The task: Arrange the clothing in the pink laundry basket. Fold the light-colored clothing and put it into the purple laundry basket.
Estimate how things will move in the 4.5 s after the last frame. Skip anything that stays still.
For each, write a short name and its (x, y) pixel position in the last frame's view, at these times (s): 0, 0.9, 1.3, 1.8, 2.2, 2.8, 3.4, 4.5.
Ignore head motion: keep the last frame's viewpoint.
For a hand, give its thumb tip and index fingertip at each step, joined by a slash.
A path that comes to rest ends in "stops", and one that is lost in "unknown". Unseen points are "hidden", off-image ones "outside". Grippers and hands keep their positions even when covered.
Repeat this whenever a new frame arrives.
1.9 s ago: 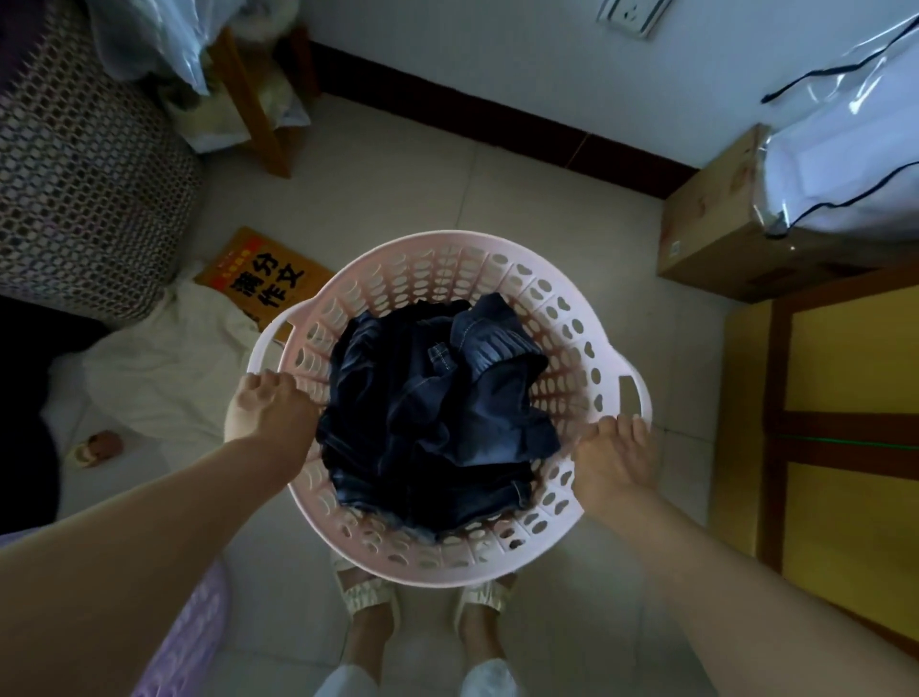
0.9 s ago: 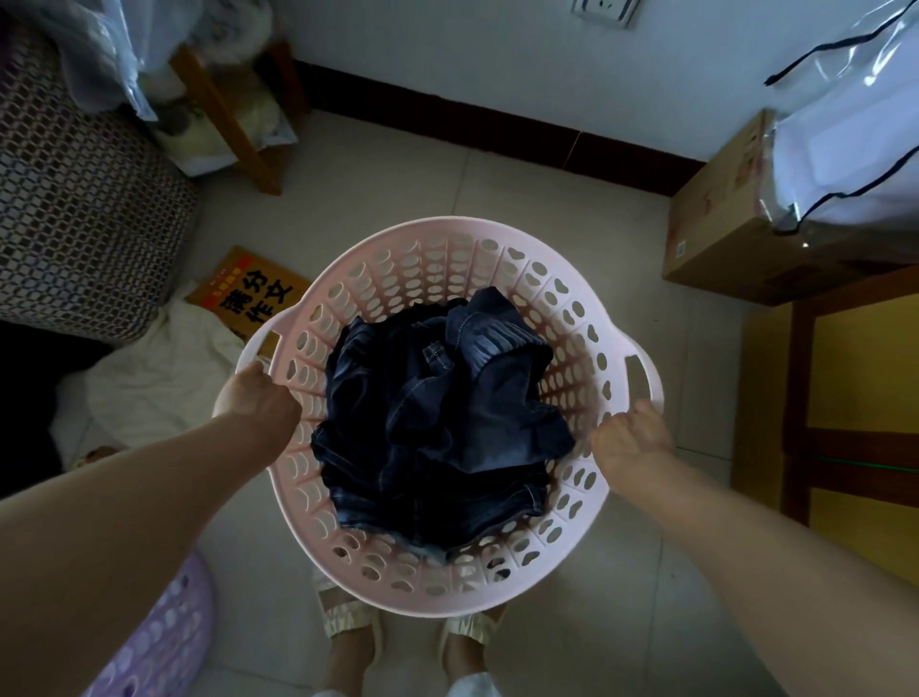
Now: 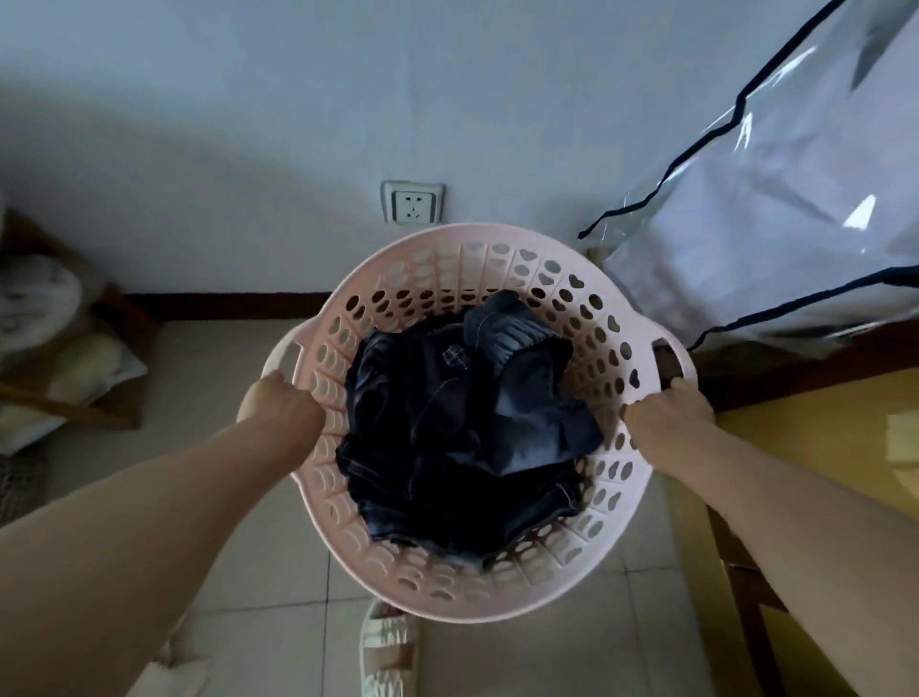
pink laundry basket with dark clothes: (475, 423) (506, 352) (507, 348) (513, 326) stops
cream-colored garment: (169, 678) (169, 678) (169, 678) (169, 678) (169, 678) (169, 678) (169, 678) (139, 646)
left hand: (297, 417)/(300, 415) (358, 355)/(357, 354) (377, 367)/(378, 353) (389, 399)/(407, 369) (296, 528)/(309, 476) outside outside outside
right hand: (639, 419)/(631, 415) (646, 350)/(636, 358) (615, 372)/(606, 350) (510, 394)/(500, 364) (398, 466)/(388, 424) outside/(142, 650) outside (83, 694)/(78, 688)

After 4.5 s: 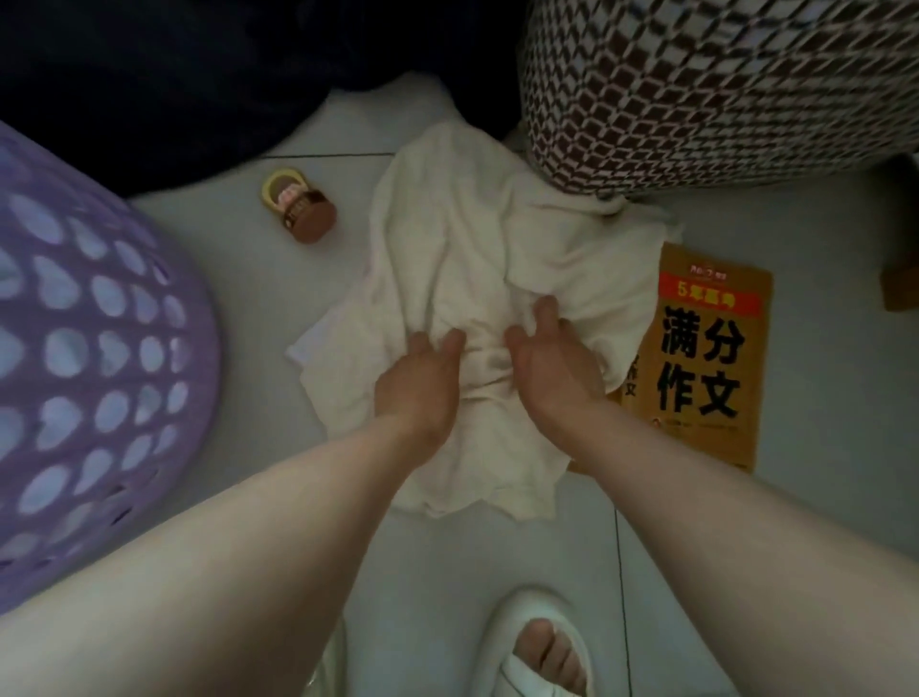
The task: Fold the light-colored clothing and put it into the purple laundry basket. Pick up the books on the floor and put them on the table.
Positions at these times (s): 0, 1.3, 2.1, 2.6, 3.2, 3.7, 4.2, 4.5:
cream-colored garment: (474, 309) hidden outside stops
orange book: (696, 359) (696, 359) (696, 359) (696, 359) (696, 359) (617, 357) (600, 365) (598, 370)

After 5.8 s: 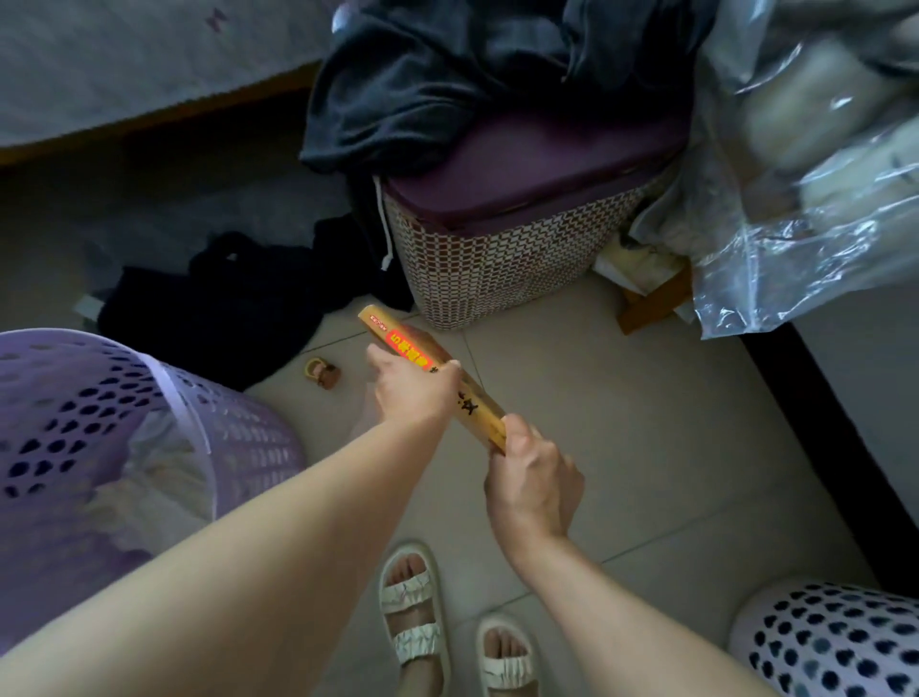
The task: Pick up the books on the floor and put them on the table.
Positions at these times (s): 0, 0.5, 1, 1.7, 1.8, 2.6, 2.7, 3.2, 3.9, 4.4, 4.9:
orange book: (438, 377) (403, 403) hidden hidden hidden hidden hidden hidden hidden hidden hidden
left hand: (450, 359)/(392, 354) (361, 431)/(342, 417) unknown
right hand: (497, 433)/(501, 423) (410, 519)/(396, 443) unknown

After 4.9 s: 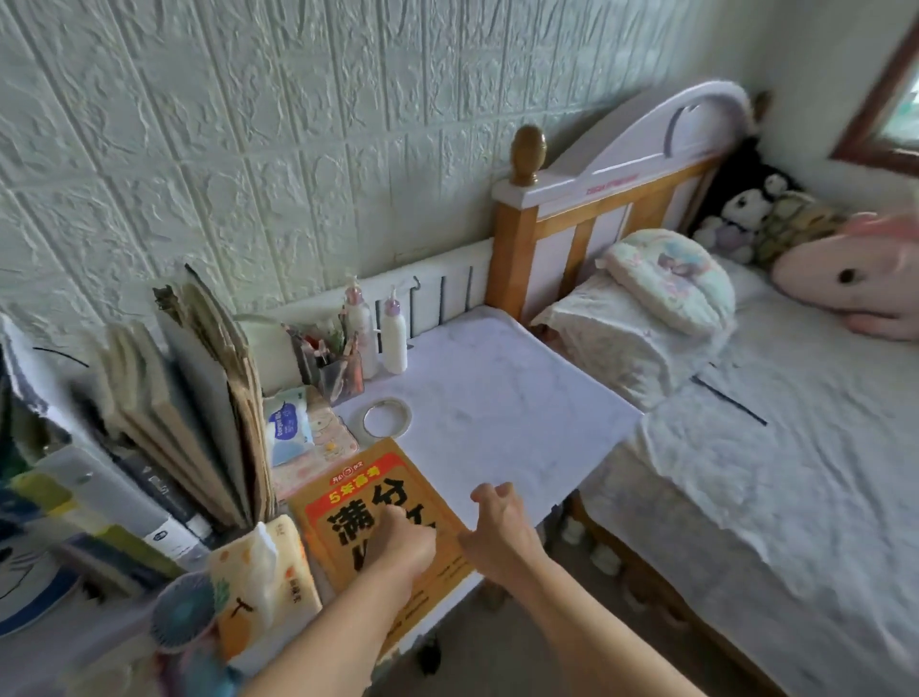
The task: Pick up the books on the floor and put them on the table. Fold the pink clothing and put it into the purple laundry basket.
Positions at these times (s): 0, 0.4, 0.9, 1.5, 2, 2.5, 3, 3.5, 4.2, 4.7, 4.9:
left hand: (419, 530)/(393, 500) (546, 684)/(531, 639) outside unknown
right hand: (464, 524)/(472, 490) outside/(614, 679) outside unknown

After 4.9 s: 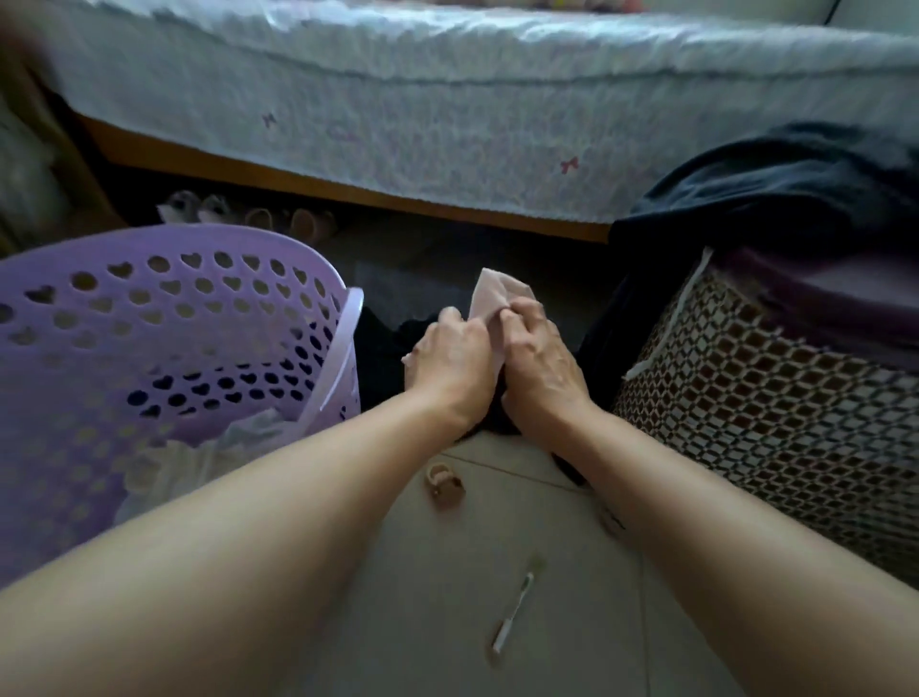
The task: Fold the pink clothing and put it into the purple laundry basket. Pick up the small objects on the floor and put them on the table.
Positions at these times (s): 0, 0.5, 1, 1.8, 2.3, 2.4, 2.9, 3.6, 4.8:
pale pink sock: (492, 309) (327, 154) (216, 512) stops
white pen: (514, 609) (514, 609) (514, 609) (514, 609) (514, 609) (514, 609) (495, 520) (508, 483) hidden
small brown and yellow figurine: (444, 484) (444, 484) (444, 484) (444, 484) (444, 484) (444, 484) (448, 479) (447, 485) (505, 50)
left hand: (483, 347)/(479, 323) (273, 138)/(275, 131) (316, 206)/(320, 176) (511, 457)/(508, 442) (487, 535)/(482, 514) (481, 540)/(475, 520) (454, 492)/(439, 470) (463, 496)/(434, 479) outside
right hand: (505, 379)/(501, 311) (326, 191)/(305, 126) (340, 237)/(350, 205) (526, 503)/(518, 460) (540, 580)/(516, 558) (536, 580)/(514, 566) (521, 531)/(505, 514) (517, 498)/(521, 506) outside

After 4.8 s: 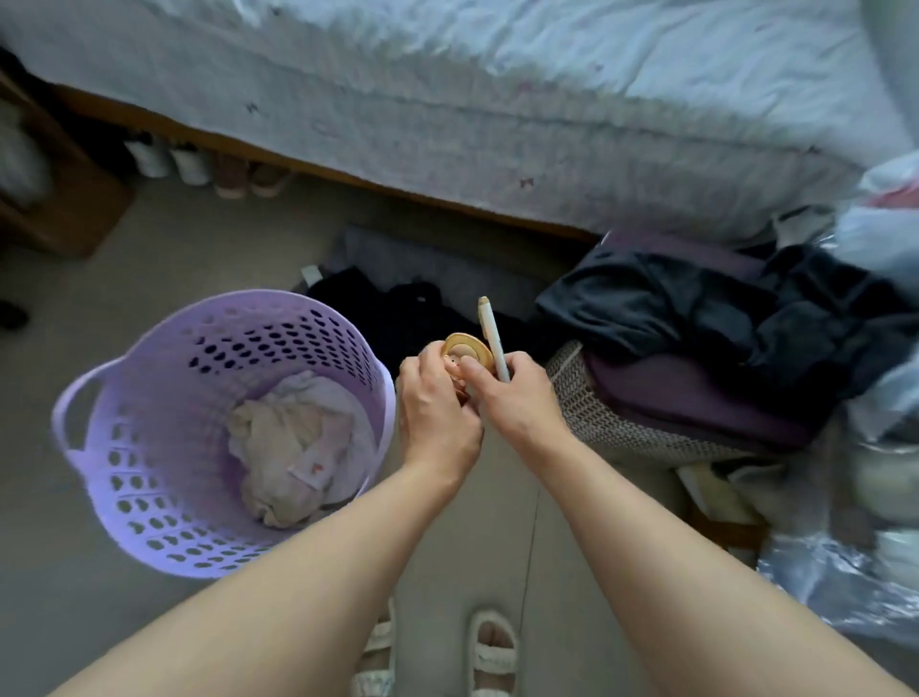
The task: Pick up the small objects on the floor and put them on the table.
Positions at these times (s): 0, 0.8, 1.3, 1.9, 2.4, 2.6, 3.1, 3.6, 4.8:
white pen: (494, 341) hidden hidden hidden hidden hidden outside outside outside
small brown and yellow figurine: (465, 362) hidden hidden hidden hidden hidden outside outside outside

